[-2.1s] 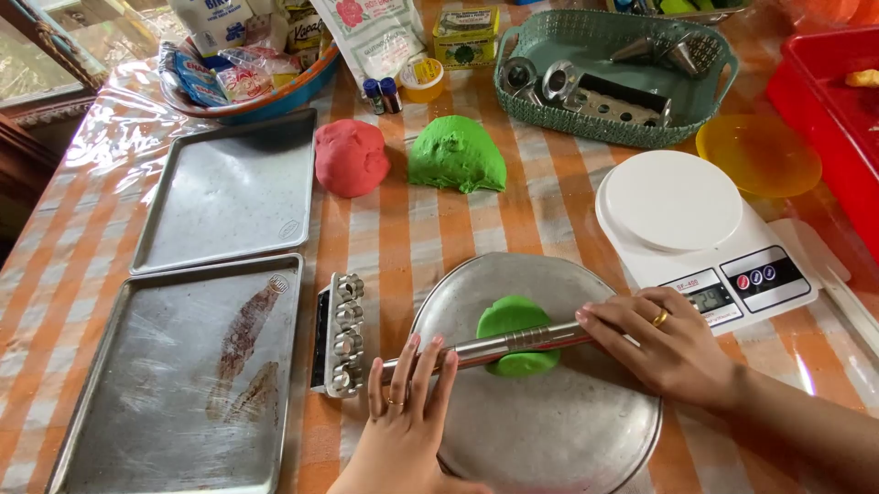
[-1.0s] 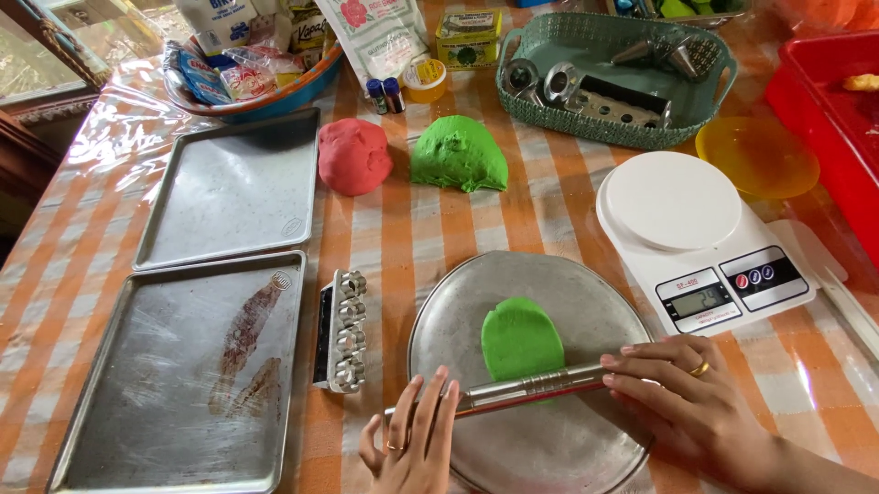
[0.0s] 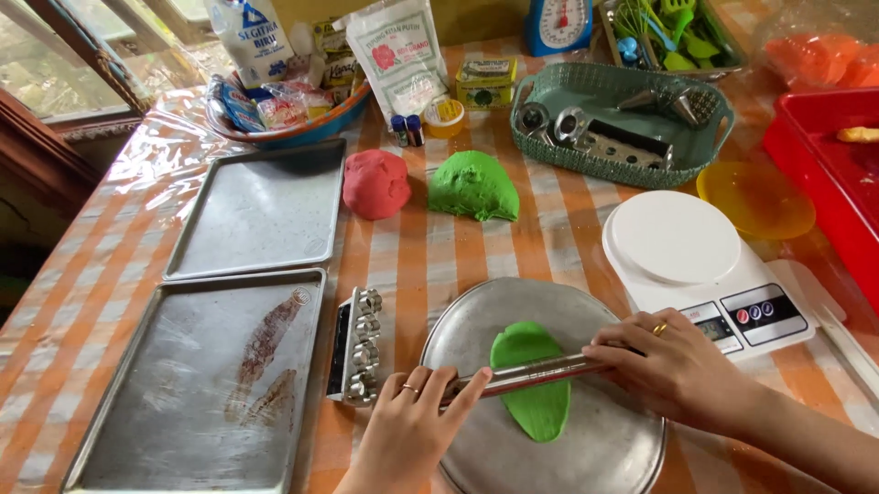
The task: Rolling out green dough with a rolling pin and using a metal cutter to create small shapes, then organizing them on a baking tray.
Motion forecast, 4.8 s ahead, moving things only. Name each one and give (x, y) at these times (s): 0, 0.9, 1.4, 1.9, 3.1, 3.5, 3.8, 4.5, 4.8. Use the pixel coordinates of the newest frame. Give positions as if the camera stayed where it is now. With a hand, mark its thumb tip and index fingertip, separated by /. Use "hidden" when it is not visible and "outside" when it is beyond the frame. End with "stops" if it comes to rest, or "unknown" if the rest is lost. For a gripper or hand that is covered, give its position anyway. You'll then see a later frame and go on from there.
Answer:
steel rolling pin: (525, 375) (511, 326) (511, 307) (519, 327) (516, 344) (510, 306) (506, 293) (519, 303) (528, 372)
flattened piece of green dough: (530, 380) (530, 374) (528, 374) (532, 388) (523, 350) (517, 329) (515, 328) (518, 347) (515, 338)
round metal pan: (543, 401) (543, 401) (543, 401) (543, 401) (534, 376) (528, 356) (534, 361) stops
metal multi-shape cutter with black handle: (356, 347) (353, 343) (354, 340) (354, 340) (354, 340) (352, 325) stops
left hand: (445, 398)/(485, 368) (458, 305)/(458, 305) (458, 289)/(446, 286) (460, 345)/(463, 314) (471, 327)/(452, 299) (449, 277)/(453, 278) (444, 252)/(439, 263) (472, 314)/(439, 315) (485, 379)/(446, 380)
right hand: (607, 373)/(587, 352) (561, 284)/(573, 298) (555, 255)/(570, 271) (583, 335)/(576, 307) (557, 315)/(567, 293) (557, 261)/(572, 281) (551, 230)/(573, 254) (571, 296)/(613, 290) (584, 369)/(623, 356)

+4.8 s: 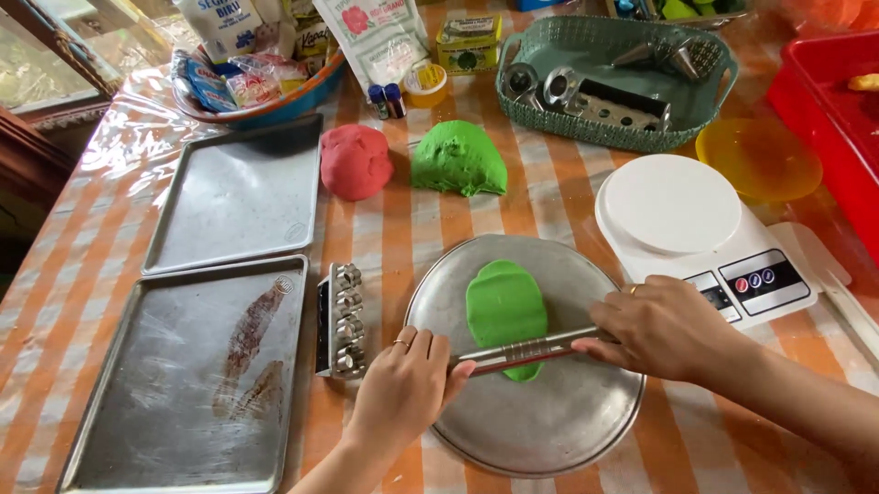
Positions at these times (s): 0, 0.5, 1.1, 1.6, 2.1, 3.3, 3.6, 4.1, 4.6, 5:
steel rolling pin: (519, 353) (510, 336) (503, 306) (502, 303) (493, 270) (520, 290) (532, 336) (524, 315) (518, 293) (514, 296)
metal multi-shape cutter with black handle: (341, 321) (341, 321) (341, 321) (341, 321) (333, 311) (338, 290) stops
left hand: (474, 363)/(435, 365) (464, 325)/(447, 288) (437, 266)/(424, 276) (452, 286)/(443, 276) (419, 232)/(415, 274) (478, 302)/(427, 284) (485, 345)/(446, 332) (447, 282)/(442, 268) (433, 243)/(432, 244) (457, 274)/(447, 256)
right hand: (578, 347)/(617, 331) (554, 299)/(555, 276) (557, 231)/(566, 235) (520, 261)/(538, 251) (529, 199)/(560, 215) (587, 303)/(590, 276) (591, 347)/(582, 304) (584, 278)/(570, 258) (581, 228)/(593, 263) (538, 267)/(533, 247)

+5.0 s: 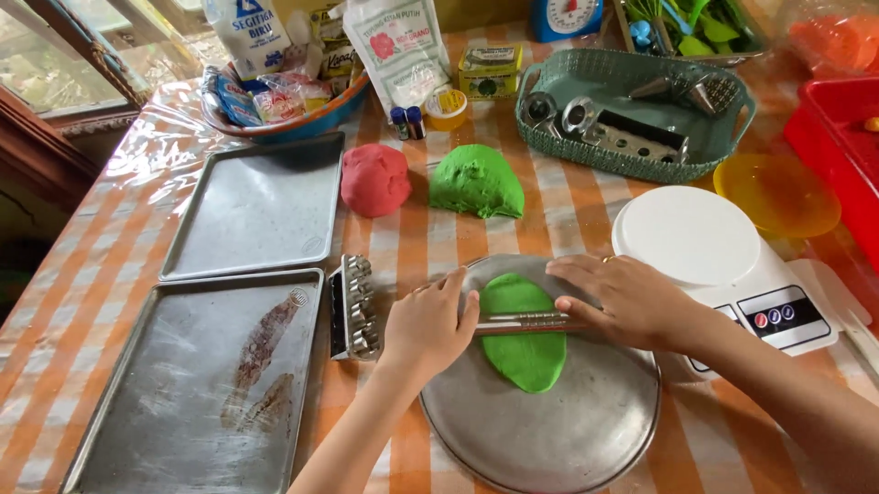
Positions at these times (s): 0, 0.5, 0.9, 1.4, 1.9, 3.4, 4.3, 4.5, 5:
steel rolling pin: (529, 322) (529, 298) (529, 296) (514, 274) (517, 316) (509, 386) (501, 349) (501, 338) (493, 323)
flattened piece of green dough: (523, 332) (522, 330) (520, 333) (519, 329) (518, 328) (516, 387) stops
round metal pan: (540, 373) (540, 373) (540, 373) (540, 373) (540, 373) (533, 423) stops
metal multi-shape cutter with black handle: (354, 307) (354, 307) (354, 307) (354, 307) (354, 307) (354, 307) (354, 307) (354, 307) (336, 286)
left hand: (472, 298)/(462, 279) (455, 254)/(453, 259) (467, 251)/(454, 262) (469, 240)/(456, 265) (479, 289)/(451, 292) (454, 364)/(441, 359) (442, 289)/(433, 304) (434, 272)/(425, 285) (422, 235)/(411, 245)
right hand: (555, 295)/(549, 274) (550, 239)/(573, 272) (567, 240)/(575, 246) (516, 255)/(533, 260) (533, 293)/(569, 292) (510, 324)/(526, 323) (500, 273)/(539, 300) (497, 257)/(530, 278) (511, 202)/(536, 225)

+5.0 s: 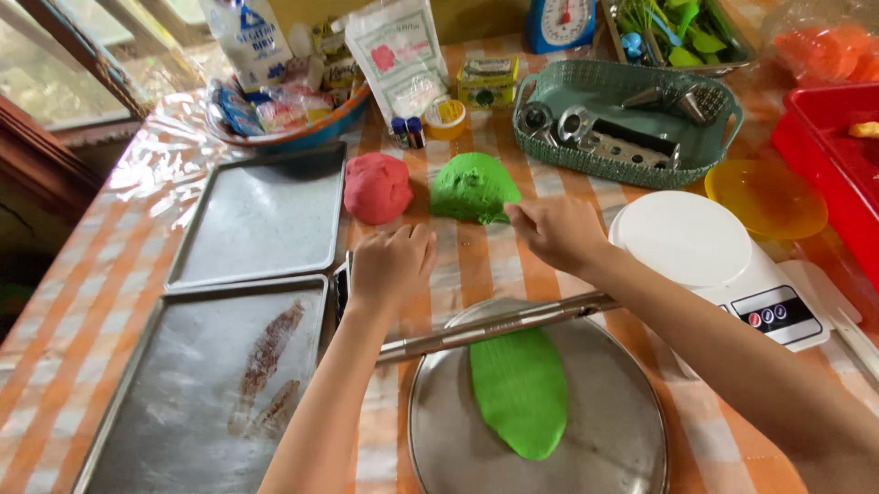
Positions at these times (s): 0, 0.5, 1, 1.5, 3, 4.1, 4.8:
steel rolling pin: (497, 327) (499, 323) (535, 444) (534, 419) (512, 330) (514, 329) (521, 401)
flattened piece of green dough: (518, 384) (521, 393) (519, 388) (516, 378) (512, 356) (519, 384) (506, 362)
metal multi-shape cutter with black handle: (343, 292) (359, 303) stops
left hand: (427, 242)/(416, 251) (454, 352)/(412, 343) (496, 474)/(455, 440) (465, 423)/(452, 386) (439, 290)/(431, 326) (464, 352)/(437, 337) (489, 441)/(447, 375)
right hand: (512, 209)/(537, 231) (550, 316)/(571, 312) (602, 419)/(632, 423) (578, 359)/(575, 341) (535, 280)/(550, 283) (564, 331)/(585, 305) (532, 340)/(531, 304)

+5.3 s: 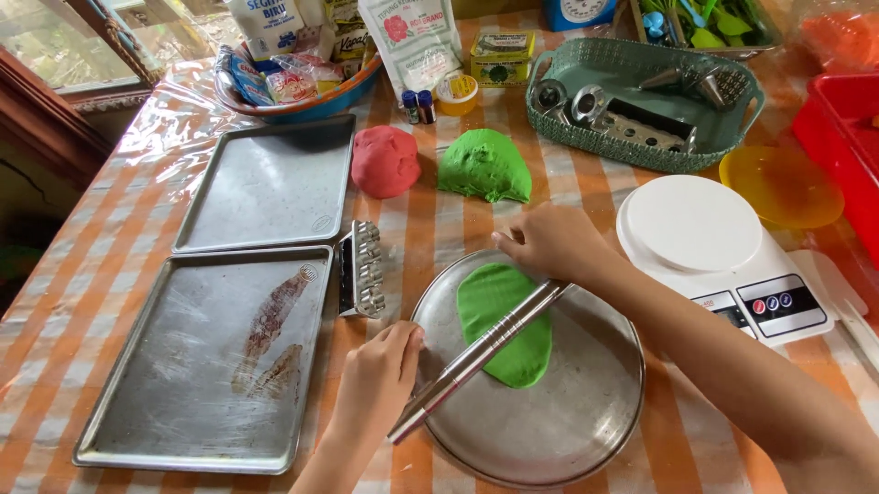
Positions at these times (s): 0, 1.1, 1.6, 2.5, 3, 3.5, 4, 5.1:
steel rolling pin: (481, 354) (490, 305) (564, 245) hidden hidden (871, 142) stops
flattened piece of green dough: (504, 325) (499, 313) (503, 309) (503, 309) (501, 311) (522, 327) (532, 328) (531, 329)
left hand: (414, 338)/(417, 343) (449, 330)/(410, 319) (490, 279)/(462, 233) (484, 312)/(471, 265) (482, 311)/(470, 260) (562, 397)/(512, 302) (549, 399)/(511, 288) (526, 434)/(528, 314)
right hand: (495, 238)/(541, 252) (514, 207)/(529, 225) (597, 257)/(602, 248) outside (584, 281)/(575, 214) (525, 356)/(517, 278) (527, 366)/(518, 289) (528, 317)/(505, 274)

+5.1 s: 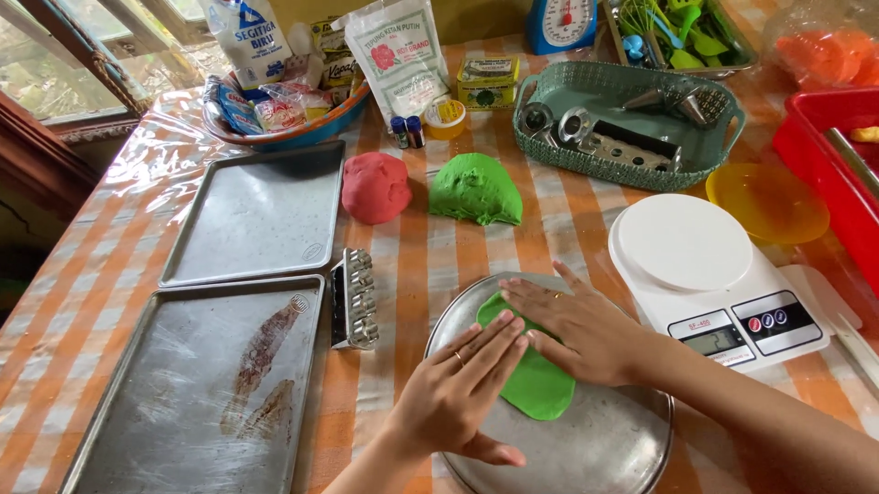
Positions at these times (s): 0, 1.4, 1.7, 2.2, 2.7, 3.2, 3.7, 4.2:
left hand: (526, 468)/(523, 339) (551, 445)/(530, 331) (550, 450)/(521, 327) (507, 437)/(460, 309) (503, 431)/(451, 303) (505, 434)/(456, 305) (517, 437)/(486, 309) (513, 436)/(483, 308)
right hand: (524, 340)/(499, 296) (540, 450)/(529, 329) (543, 439)/(526, 324) (517, 464)/(488, 349) (517, 483)/(481, 364) (515, 447)/(486, 340) (528, 434)/(504, 321) outside/(484, 398)

